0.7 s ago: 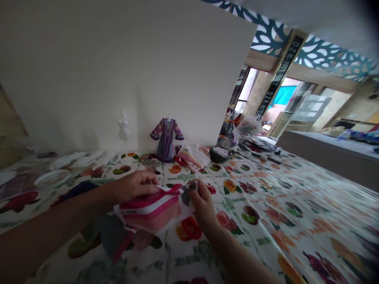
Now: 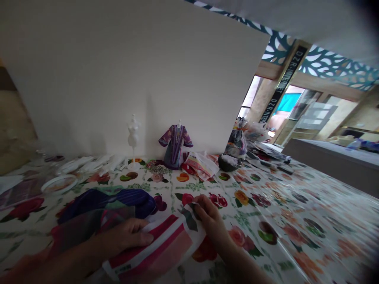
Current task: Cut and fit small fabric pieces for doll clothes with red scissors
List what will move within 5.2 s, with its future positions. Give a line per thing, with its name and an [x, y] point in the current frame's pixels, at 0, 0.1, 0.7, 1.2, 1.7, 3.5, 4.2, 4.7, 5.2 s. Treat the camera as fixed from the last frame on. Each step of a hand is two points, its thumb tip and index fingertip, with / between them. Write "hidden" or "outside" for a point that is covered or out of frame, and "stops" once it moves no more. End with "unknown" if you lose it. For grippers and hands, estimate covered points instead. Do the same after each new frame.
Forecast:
white fabric sheet with pink stripes: [159, 248] [160, 247] [153, 248] [152, 250] [151, 250] [155, 244] [153, 241] [154, 241] [157, 242]
left hand: [154, 238]/[154, 244] [154, 239]/[155, 244] [154, 242]/[156, 245] [157, 241]/[159, 244] [157, 241]/[159, 243] [153, 219]/[156, 221] [155, 236]/[155, 239] [153, 229]/[153, 232] unknown
right hand: [192, 205]/[195, 208] [193, 205]/[196, 209] [195, 201]/[195, 203] [195, 205]/[194, 204] [193, 208]/[192, 209] [187, 218]/[183, 210] [192, 212]/[192, 210] [193, 204]/[195, 203] [193, 218]/[189, 204]

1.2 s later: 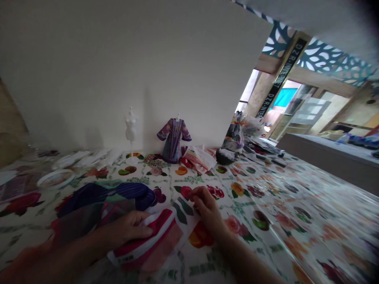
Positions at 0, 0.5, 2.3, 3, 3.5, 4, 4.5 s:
white fabric sheet with pink stripes: [153, 239] [152, 239] [155, 233] [154, 231] [155, 231] [158, 232] [157, 234]
left hand: [158, 231]/[159, 233] [158, 230]/[160, 233] [154, 211]/[156, 212] [156, 226]/[156, 229] [153, 220]/[154, 223] unknown
right hand: [194, 197]/[193, 196] [192, 199]/[191, 201] [186, 209]/[182, 201] [192, 203]/[191, 202] [192, 195]/[194, 195] [192, 208]/[188, 196] [192, 206]/[189, 193]

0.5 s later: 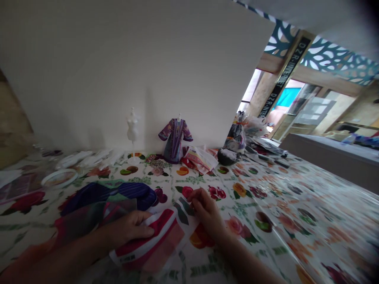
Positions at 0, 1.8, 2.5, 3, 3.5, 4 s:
white fabric sheet with pink stripes: [154, 239] [157, 233] [155, 231] [157, 230] [159, 232] [158, 234]
left hand: [159, 230]/[161, 232] [155, 210]/[158, 212] [157, 226]/[158, 228] [155, 219]/[155, 223] unknown
right hand: [193, 199]/[192, 201] [188, 209]/[184, 201] [193, 203]/[192, 202] [193, 196]/[195, 195] [193, 209]/[189, 196] [194, 207]/[190, 194]

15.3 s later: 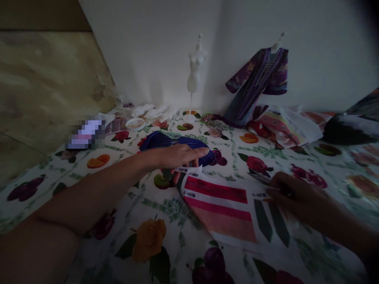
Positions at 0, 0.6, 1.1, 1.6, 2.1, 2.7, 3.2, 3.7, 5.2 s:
white fabric sheet with pink stripes: [224, 209] [225, 209] [224, 210] [223, 206] [220, 188] [225, 187] [237, 194] [240, 196] [234, 182]
red scissors: [269, 182] [269, 182] [268, 181] [269, 181] [282, 198] [281, 198] [282, 202] [283, 202] [291, 205]
left hand: [212, 150]/[197, 171] [209, 157]/[198, 173] [205, 184]/[193, 181] [201, 176]/[193, 174] [206, 156]/[201, 157] [211, 150]/[200, 156] [216, 208]/[215, 192] [216, 213]/[215, 206] [242, 237]/[238, 237]
right hand: [268, 189]/[277, 194] [267, 189]/[277, 194] [268, 189]/[276, 194] [268, 187]/[278, 192] [272, 182]/[281, 186] [273, 177]/[283, 182] [270, 178]/[280, 182] [270, 178]/[280, 183] [294, 176]/[294, 171]

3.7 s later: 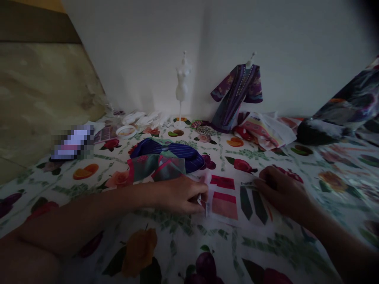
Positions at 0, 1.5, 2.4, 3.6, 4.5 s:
white fabric sheet with pink stripes: [228, 198] [221, 185] [221, 185] [205, 181] [207, 180]
red scissors: [266, 201] [270, 203] [267, 183] [260, 186] [271, 187]
left hand: [205, 216]/[204, 210] [228, 237]/[225, 238] [219, 185]/[215, 184] [207, 185]/[205, 180] [209, 186]/[210, 166]
right hand: [254, 179]/[263, 183] [271, 176]/[271, 171] [266, 214]/[260, 204] [257, 184]/[264, 187] [271, 197]/[271, 189]

